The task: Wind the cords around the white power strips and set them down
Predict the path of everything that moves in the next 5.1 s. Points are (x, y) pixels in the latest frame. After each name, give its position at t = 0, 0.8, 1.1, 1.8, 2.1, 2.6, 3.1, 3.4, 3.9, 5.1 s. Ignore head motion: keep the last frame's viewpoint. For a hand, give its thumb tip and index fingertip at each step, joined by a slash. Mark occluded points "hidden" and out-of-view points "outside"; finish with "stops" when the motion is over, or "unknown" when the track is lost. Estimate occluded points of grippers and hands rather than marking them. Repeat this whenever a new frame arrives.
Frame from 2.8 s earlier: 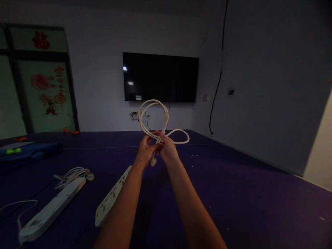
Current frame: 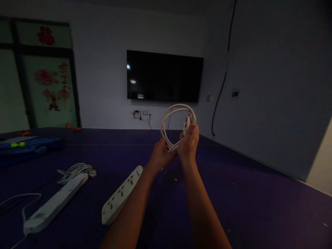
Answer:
white power strip with cream cord: (122, 194) (121, 194) (119, 194) (107, 201) (108, 203) (112, 205) (115, 208) (116, 209) (117, 210) (142, 197)
left hand: (179, 150)/(172, 146) (182, 152)/(173, 146) (180, 150)/(169, 145) (173, 154)/(164, 150) (172, 156)/(164, 151) (172, 153)/(165, 144) (168, 133)/(142, 117) (168, 143)/(150, 123) (175, 157)/(168, 135) (174, 149)/(171, 155)
right hand: (189, 128)/(186, 114) (196, 127)/(203, 125) (190, 124)/(198, 124) (186, 129)/(180, 124) (189, 125)/(183, 114) (191, 123)/(183, 111) (176, 124)/(162, 116) (182, 122)/(168, 114) (204, 119)/(187, 108) (220, 115)/(194, 103)

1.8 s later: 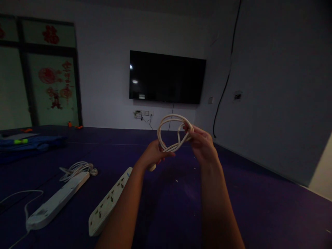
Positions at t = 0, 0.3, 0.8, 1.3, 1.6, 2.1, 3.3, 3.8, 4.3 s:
white power strip with cream cord: (110, 201) (110, 202) (115, 204) (119, 208) (119, 208) (120, 210) (145, 197) (143, 197) hidden
left hand: (176, 155)/(166, 151) (175, 157)/(167, 152) (175, 155)/(168, 144) (171, 134)/(146, 118) (171, 144)/(154, 123) (178, 158)/(171, 136) (177, 150)/(173, 156) (160, 139)/(160, 146) unknown
right hand: (190, 131)/(184, 126) (193, 126)/(187, 115) (195, 125)/(187, 112) (181, 125)/(166, 117) (187, 124)/(172, 115) (209, 121)/(191, 110) (225, 118)/(199, 105) (189, 123)/(176, 121) (149, 174)/(150, 165)

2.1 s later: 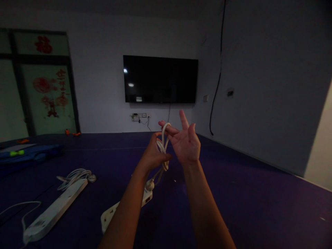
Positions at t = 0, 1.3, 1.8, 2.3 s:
white power strip with cream cord: (115, 213) (140, 199) (138, 199) hidden
left hand: (171, 158)/(164, 137) (170, 150)/(168, 157) (154, 141)/(155, 147) unknown
right hand: (195, 121)/(181, 111) (209, 117)/(187, 106) (178, 124)/(167, 122) (146, 176)/(147, 168)

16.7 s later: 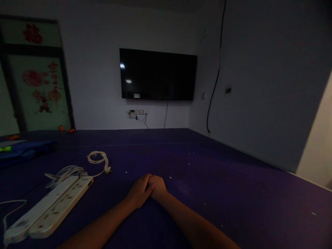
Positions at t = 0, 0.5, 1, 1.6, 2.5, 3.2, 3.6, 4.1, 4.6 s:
white power strip with cream cord: (64, 205) (64, 205) (64, 205) (64, 205) (62, 207) (135, 167) (103, 185) (90, 184) (126, 176)
left hand: (155, 184)/(155, 178) (155, 184)/(154, 178) (149, 177)/(149, 171) (116, 169)/(112, 161) (111, 163)/(111, 159) (111, 125)/(115, 122) (112, 126)/(118, 120) (120, 127)/(125, 121) (143, 134)/(149, 127)

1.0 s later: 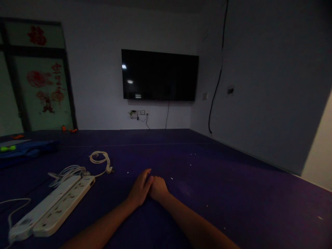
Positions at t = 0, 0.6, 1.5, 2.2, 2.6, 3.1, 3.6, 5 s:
white power strip with cream cord: (66, 204) (66, 204) (65, 206) (138, 167) (108, 184) (96, 183) (131, 176) (159, 195)
left hand: (151, 178)/(151, 171) (118, 168)/(113, 161) (112, 162)/(113, 158) (114, 125)/(118, 122) (115, 126)/(121, 120) (123, 127)/(128, 121) (145, 134)/(151, 127) (165, 151)/(166, 150)

